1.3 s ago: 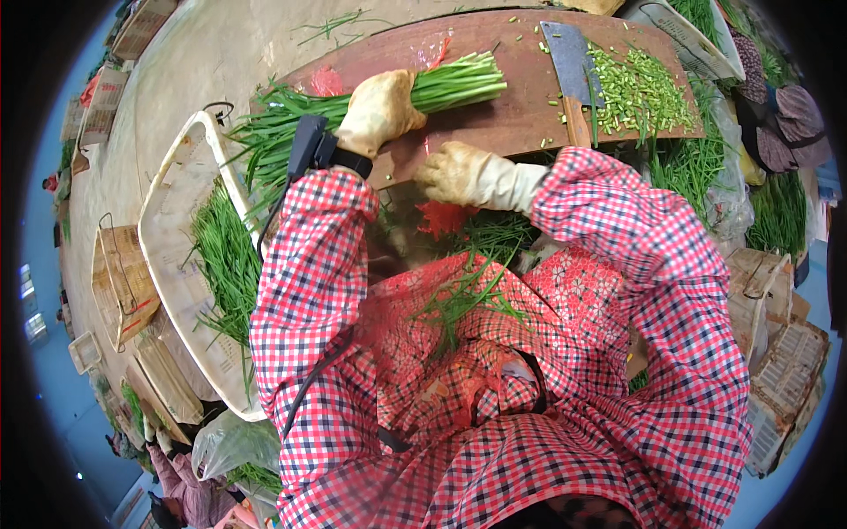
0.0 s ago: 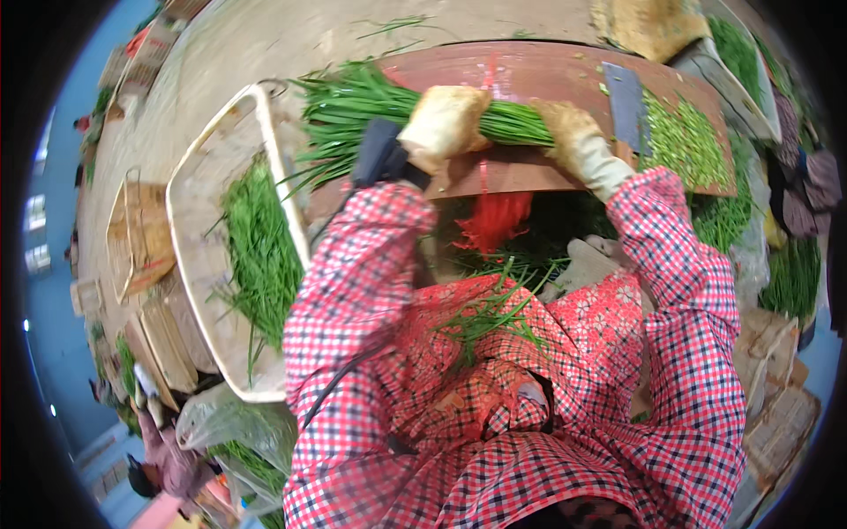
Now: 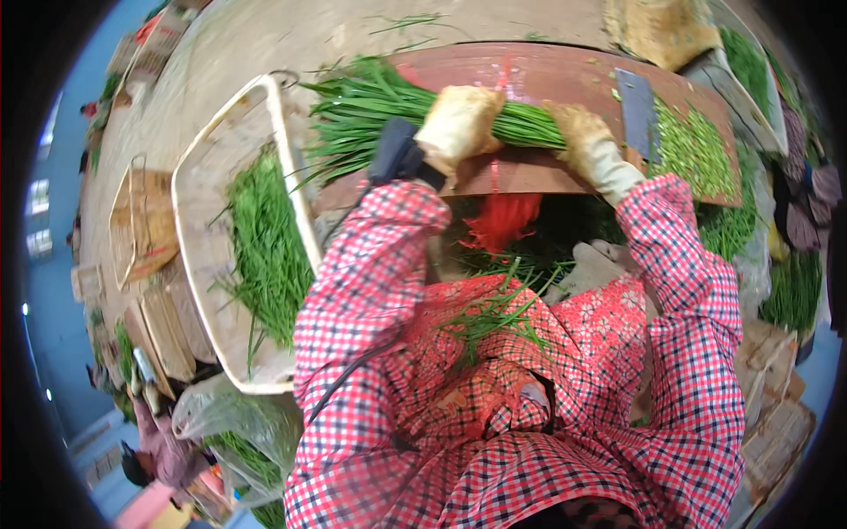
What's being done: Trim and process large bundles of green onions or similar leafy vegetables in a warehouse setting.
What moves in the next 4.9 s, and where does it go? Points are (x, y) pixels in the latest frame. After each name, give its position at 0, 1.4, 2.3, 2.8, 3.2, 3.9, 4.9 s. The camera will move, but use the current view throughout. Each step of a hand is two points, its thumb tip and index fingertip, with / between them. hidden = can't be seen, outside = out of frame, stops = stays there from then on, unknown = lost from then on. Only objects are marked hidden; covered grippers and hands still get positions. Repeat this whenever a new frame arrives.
trimmed bundle of chives: (434, 118) (451, 118) (432, 115) (418, 127) stops
left hand: (495, 140)/(497, 101) (491, 144)/(502, 99) (511, 153)/(508, 99) (220, 266)/(218, 261) (261, 274)/(266, 273) (315, 160)/(280, 167) (302, 179)/(302, 180)
right hand: (558, 147)/(545, 101) (575, 155)/(577, 141) (543, 145)/(539, 90) (589, 130)/(571, 91) (610, 148)/(591, 105) (603, 172)/(599, 122) (604, 169)/(598, 122)

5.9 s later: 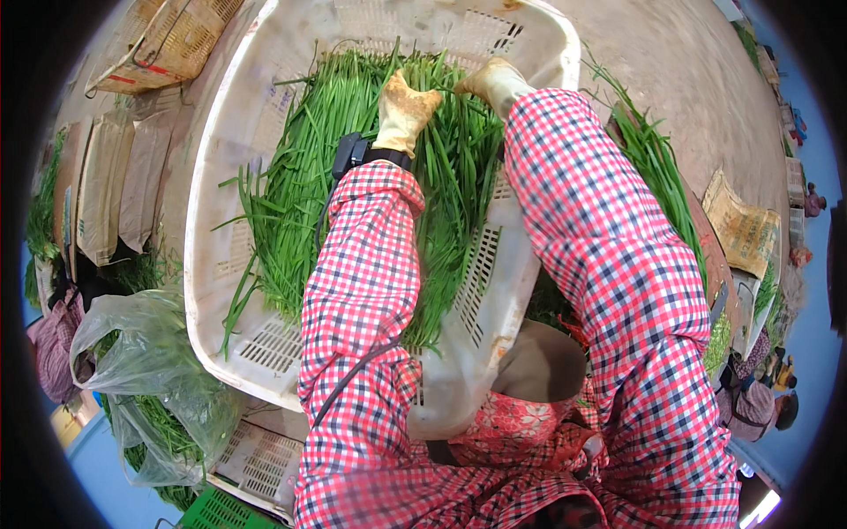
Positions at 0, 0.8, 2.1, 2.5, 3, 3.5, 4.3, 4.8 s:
untrimmed bunch of chives: hidden (428, 142) (430, 146) (430, 155) (427, 157) (428, 165) (597, 119) hidden
left hand: (431, 88)/(409, 76) (432, 83)/(420, 82) (422, 71)/(431, 73) (416, 97)/(416, 92) (418, 114)/(418, 119) (410, 125)/(400, 125) (333, 147)/(332, 147) outside/(572, 357)
right hand: (445, 91)/(475, 82) (432, 84)/(425, 76) (414, 107)/(422, 92) (426, 100)/(447, 96) (415, 105)/(435, 96) (419, 108)/(429, 94) (759, 55)/(732, 27) unknown

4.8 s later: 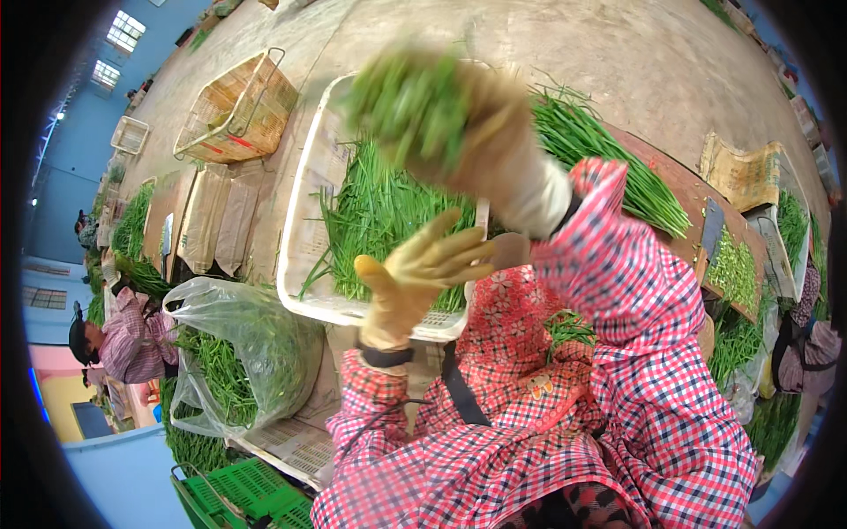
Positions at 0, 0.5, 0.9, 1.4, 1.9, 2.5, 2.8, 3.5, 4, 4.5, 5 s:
untrimmed bunch of chives: (408, 119) (508, 280) (603, 238) (649, 241) (649, 269) (619, 246) (624, 250) (625, 233) (661, 243) (692, 265) (696, 291)
left hand: (348, 267)/(453, 220) (479, 305)/(554, 280) (604, 289)/(620, 264) (642, 306)/(654, 270) (631, 326)/(648, 297) (613, 275)/(627, 250) (625, 258)/(644, 248) (616, 265)/(635, 252) (632, 315)/(648, 276) (630, 333)/(647, 314) (614, 330)/(629, 321)
right hand: (383, 136)/(366, 83) (474, 403)/(452, 377) (542, 365)/(520, 344) (624, 378)/(615, 363) (714, 199)/(712, 189) (782, 171)/(776, 167) (664, 274)/(674, 259) (634, 342)/(632, 329) (672, 294)/(654, 256) (718, 284)/(705, 244) (713, 315)/(731, 287)

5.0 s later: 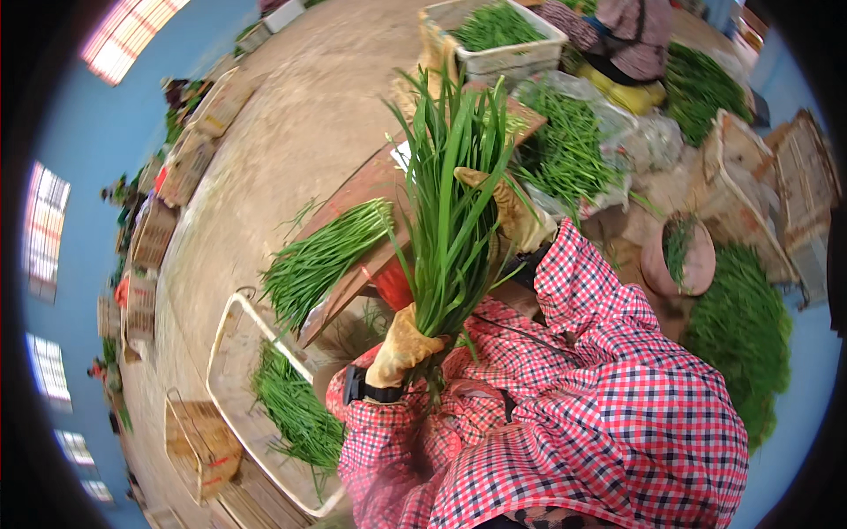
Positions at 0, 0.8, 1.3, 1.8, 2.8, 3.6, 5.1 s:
untrimmed bunch of chives: (447, 225) (468, 253) (479, 256) (457, 277) (453, 285) (453, 302) (458, 293)
left hand: (451, 335)/(455, 312) (461, 344)/(467, 321) (472, 333)/(481, 311) (463, 342)/(468, 320) (452, 338)/(463, 320) (441, 343)/(453, 331) (476, 345)/(472, 321)
right hand: (476, 215)/(457, 173) (566, 117)/(538, 124) outside outside (461, 330)/(441, 330) (477, 367)/(463, 360) (464, 287)/(465, 280)

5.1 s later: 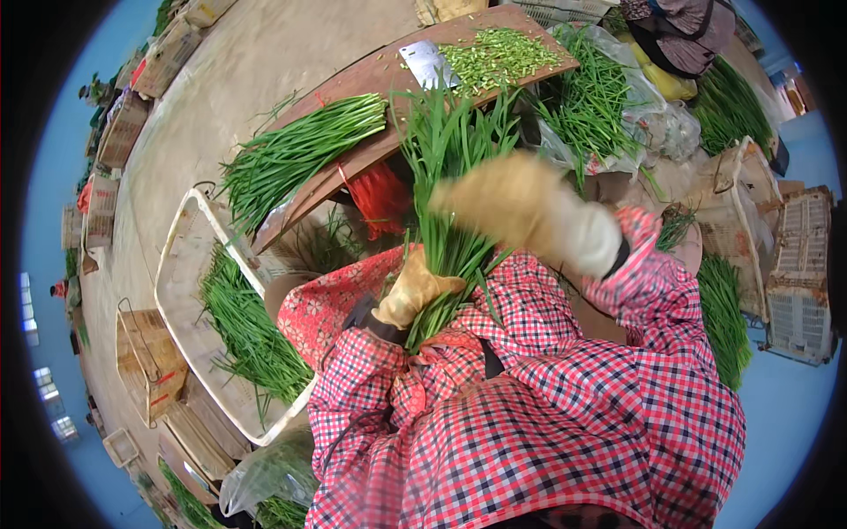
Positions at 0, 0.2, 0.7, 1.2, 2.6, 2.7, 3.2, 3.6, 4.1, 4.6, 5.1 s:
untrimmed bunch of chives: (453, 218) (461, 201) (482, 196) (484, 195) (471, 198) (471, 197) (471, 199) (478, 199) (478, 200) (485, 199) (492, 201)
left hand: (461, 282)/(462, 253) (455, 278)/(450, 249) (455, 283)/(445, 252) (468, 282)/(456, 253) (461, 280)/(458, 257) (460, 280)/(458, 257) (455, 281)/(454, 257) (456, 279)/(450, 256) (461, 277)/(447, 253) (460, 279)/(448, 246) (464, 276)/(453, 244)
right hand: (474, 214)/(475, 206) (567, 75)/(560, 60) (681, 35)/(660, 22) (518, 57)/(513, 54) (494, 84)/(486, 65) (495, 83)/(488, 64) (498, 88)/(484, 70) (517, 103)/(494, 106) (510, 176)/(487, 186) (518, 189)/(501, 186) (525, 216)/(513, 202)

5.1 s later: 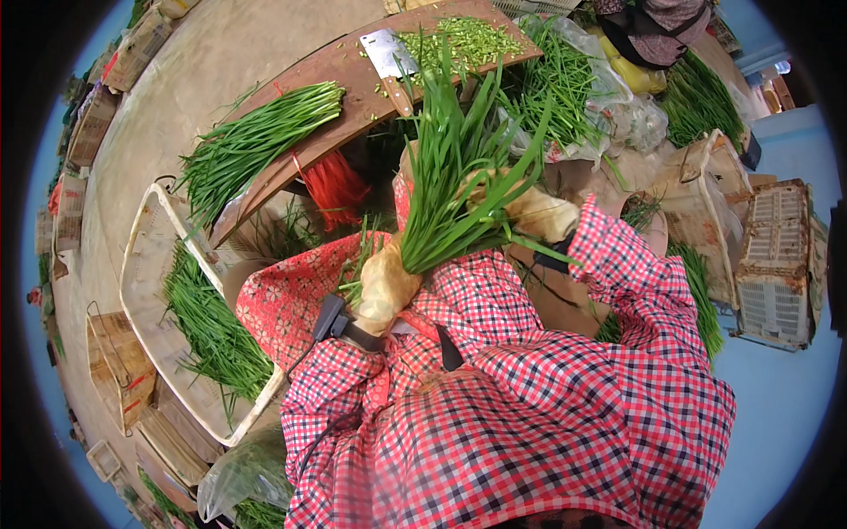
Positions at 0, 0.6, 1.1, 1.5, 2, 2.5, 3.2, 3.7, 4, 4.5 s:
untrimmed bunch of chives: (450, 188) (446, 188) (447, 187) (451, 184) (448, 188) (444, 187) (456, 186) (442, 188) (457, 194) (476, 198)
left hand: (422, 264)/(411, 231) (424, 260)/(411, 235) (422, 259)/(411, 232) (419, 261)/(405, 235) (418, 261)/(410, 232) (416, 264)/(409, 235) (421, 262)/(409, 243) (404, 268)/(388, 231) (412, 265)/(404, 240) (410, 262)/(406, 242)
right hand: (483, 202)/(471, 188) (480, 148)/(477, 144) (461, 175)/(462, 180) (460, 212)/(451, 226) (472, 191)/(454, 191) (453, 212)/(442, 204) (471, 246)/(457, 272) (655, 213)/(652, 215) (647, 158)/(649, 147) (485, 20)/(490, 23)

